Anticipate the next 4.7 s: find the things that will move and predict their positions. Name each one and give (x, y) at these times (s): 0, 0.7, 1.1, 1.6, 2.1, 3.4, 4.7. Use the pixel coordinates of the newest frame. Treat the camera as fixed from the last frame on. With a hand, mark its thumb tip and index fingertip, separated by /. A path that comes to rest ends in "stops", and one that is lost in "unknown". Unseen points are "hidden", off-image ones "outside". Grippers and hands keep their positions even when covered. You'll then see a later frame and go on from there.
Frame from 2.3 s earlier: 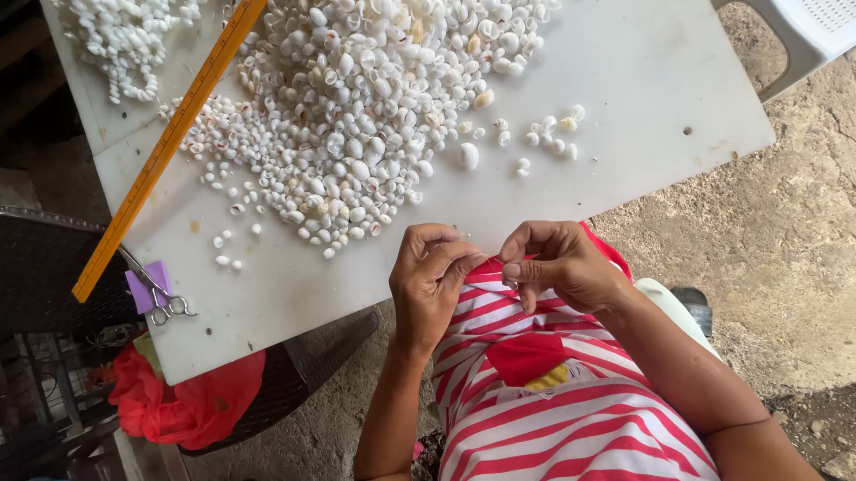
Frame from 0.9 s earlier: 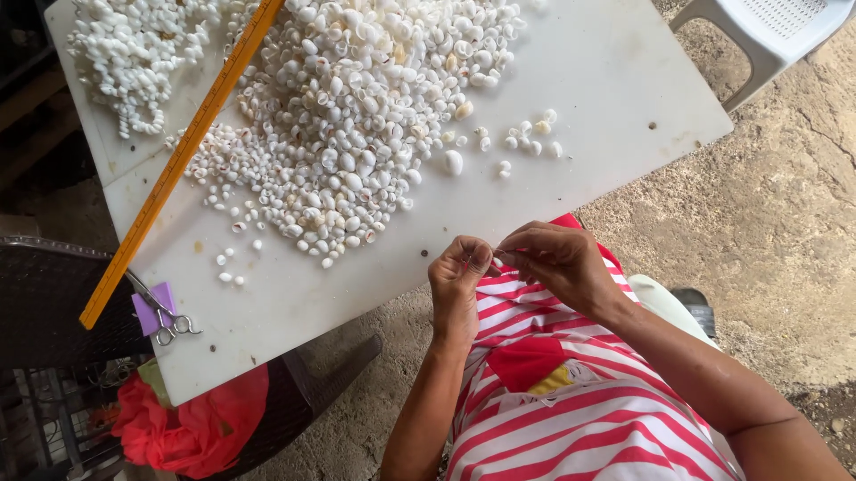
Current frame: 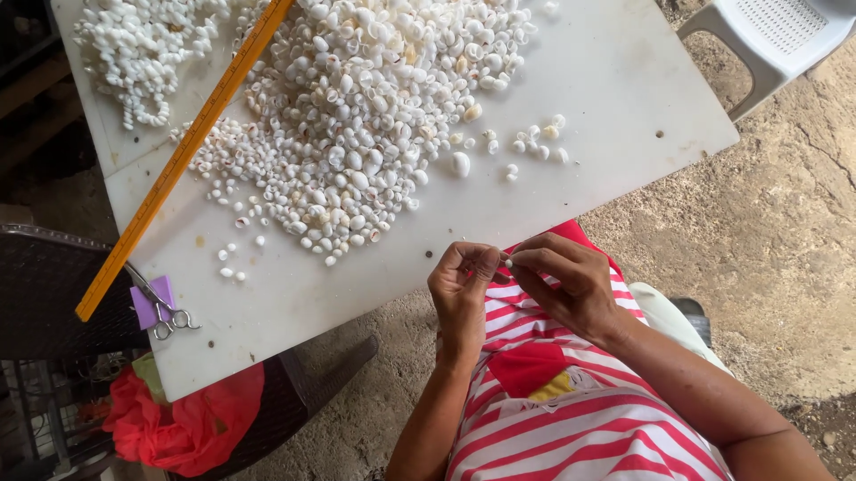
thin clear thread with a tiny white shell: (508, 263) (506, 263) (509, 266) (509, 266) (511, 277) (518, 269) (539, 275)
left hand: (495, 249)/(495, 260) (498, 251)/(491, 259) (498, 250)/(491, 259) (508, 247)/(501, 258) (495, 246)/(487, 257) (496, 250)/(488, 252) (508, 245)/(505, 247)
right hand: (513, 266)/(507, 269) (516, 268)/(515, 274) (522, 266)/(523, 274) (519, 264)/(524, 273) (523, 272)/(529, 279) (530, 259)/(523, 255) (532, 266)/(532, 253)

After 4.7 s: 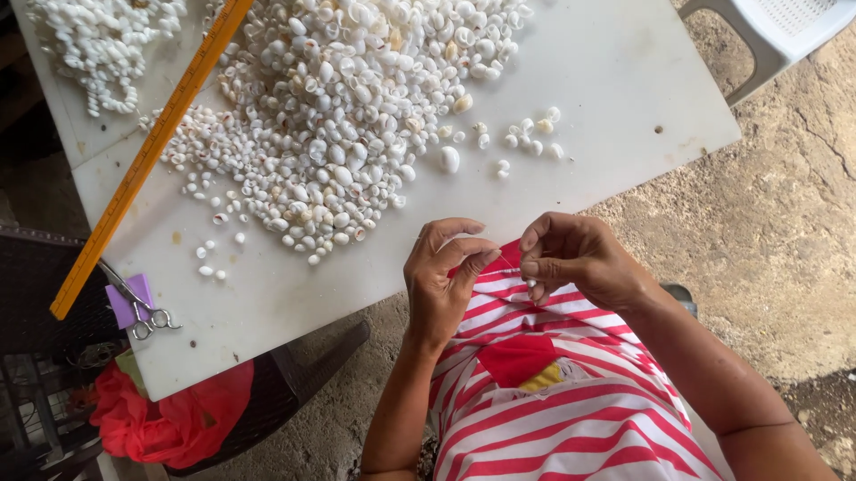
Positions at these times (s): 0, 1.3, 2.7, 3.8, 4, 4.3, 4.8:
thin clear thread with a tiny white shell: (527, 279) (521, 261) (513, 256) (488, 229) (492, 228) (505, 217) (502, 233)
left hand: (495, 249)/(492, 250) (508, 240)/(507, 251) (508, 248)/(501, 247) (493, 225)/(493, 238) (493, 225)/(492, 240) (473, 228)/(489, 242) (444, 245)/(461, 266)
right hand: (520, 269)/(520, 255) (520, 252)/(520, 250) (551, 232)/(525, 204) (503, 237)/(493, 235) (507, 241)/(499, 237) (516, 232)/(514, 233) (526, 232)/(524, 242)

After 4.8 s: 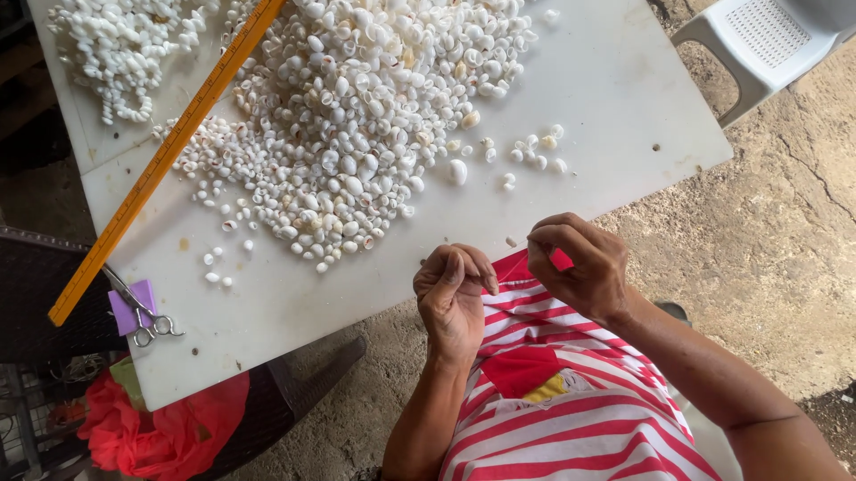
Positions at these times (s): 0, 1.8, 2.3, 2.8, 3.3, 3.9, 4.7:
left hand: (455, 253)/(470, 274) (550, 425)/(557, 396) unknown

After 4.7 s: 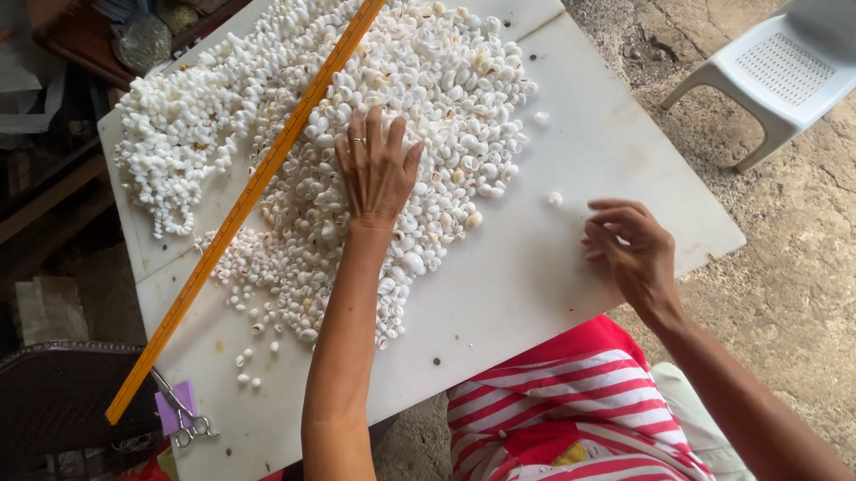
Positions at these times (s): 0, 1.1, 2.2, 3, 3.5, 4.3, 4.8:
thin clear thread with a tiny white shell: hidden hidden (505, 367) (538, 361) (535, 361) (502, 379) (494, 368)
white oval seashell: hidden hidden (474, 310) (475, 307) (478, 312) (466, 343) (483, 366)
left hand: (424, 139)/(398, 122) (508, 268)/(489, 257) (498, 372)/(500, 367) (475, 307)/(468, 301) (483, 314)/(479, 299) (456, 336)/(458, 319) (479, 357)/(482, 352)
right hand: (588, 227)/(585, 224) (536, 245)/(534, 246) (506, 385)/(510, 364) (543, 352)/(540, 354) (535, 354)/(533, 356) (504, 376)/(504, 382) (491, 367)/(492, 372)

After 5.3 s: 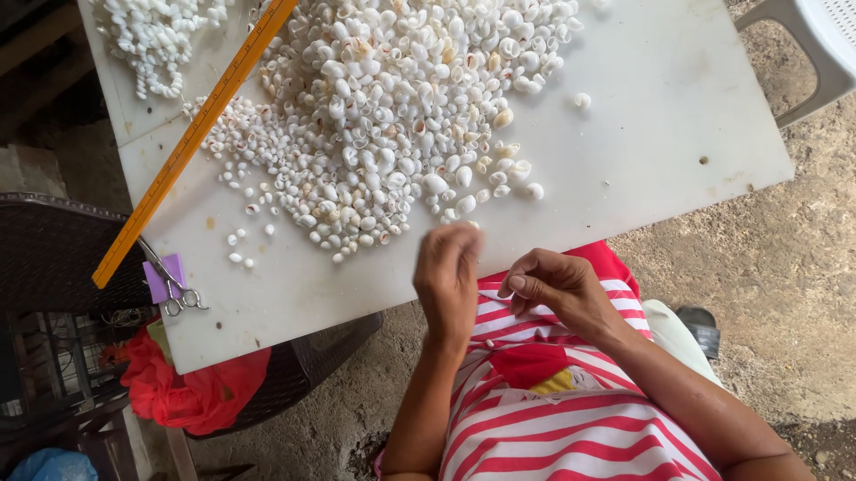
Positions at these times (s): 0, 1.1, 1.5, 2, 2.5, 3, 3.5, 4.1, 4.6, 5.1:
thin clear thread with a tiny white shell: (506, 293) (514, 291) (499, 307) (506, 293) (529, 280) (539, 270) (543, 271) (529, 270) (541, 263) (552, 262)
white oval seashell: hidden hidden hidden (508, 301) (529, 290) (535, 280) (537, 283) (526, 286) (530, 277) (542, 277)
white oval seashell: hidden (458, 237) (465, 248) (424, 226) hidden hidden hidden hidden hidden hidden
left hand: (484, 237)/(483, 234) (448, 233)/(455, 218) (460, 253)/(450, 227) (427, 224)/(423, 215) (473, 185)/(455, 171) (494, 184)/(492, 159) (474, 169)/(468, 171) (358, 22)/(352, 3) (449, 41)/(430, 18) (457, 84)/(440, 104)
right hand: (509, 280)/(505, 284) (516, 290)/(511, 287) (502, 302)/(497, 310) (509, 287)/(504, 290) (533, 261)/(529, 258) (560, 237)/(554, 233) (573, 226)/(570, 223) (543, 126)/(540, 130) (578, 136)/(569, 139) (578, 133)/(569, 137)

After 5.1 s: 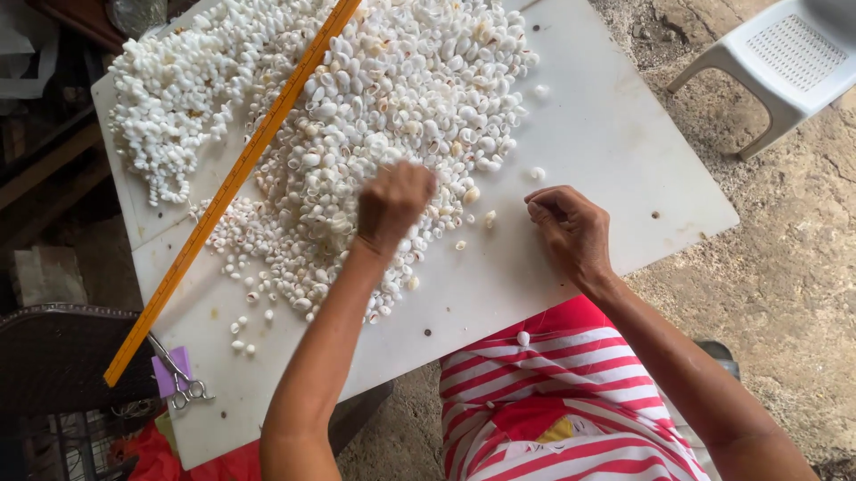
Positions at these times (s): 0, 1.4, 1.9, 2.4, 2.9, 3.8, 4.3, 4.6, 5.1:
thin clear thread with a tiny white shell: (532, 323) (531, 328) (527, 327) (529, 334) (502, 342) (508, 340) (522, 332) (533, 330) (522, 331)
small white seashell: hidden hidden (459, 281) (463, 282) (464, 303) (434, 324) hidden hidden hidden
small white seashell: hidden hidden hidden hidden hidden hidden hidden (493, 247) (485, 278)
left hand: (427, 173)/(415, 191) (499, 282)/(466, 221) (429, 276)/(414, 248) (475, 283)/(461, 275) (465, 305)/(464, 296) (441, 325)/(437, 314) (472, 266)/(474, 258) (496, 251)/(494, 246) (486, 281)/(486, 267)
right hand: (537, 205)/(530, 209) (540, 211)/(537, 213) (543, 283)/(540, 282) (529, 308)/(526, 307) (499, 342)/(498, 345) (507, 334)/(509, 337) (527, 319)/(530, 325) (544, 310)/(546, 317) (523, 322)/(522, 328)

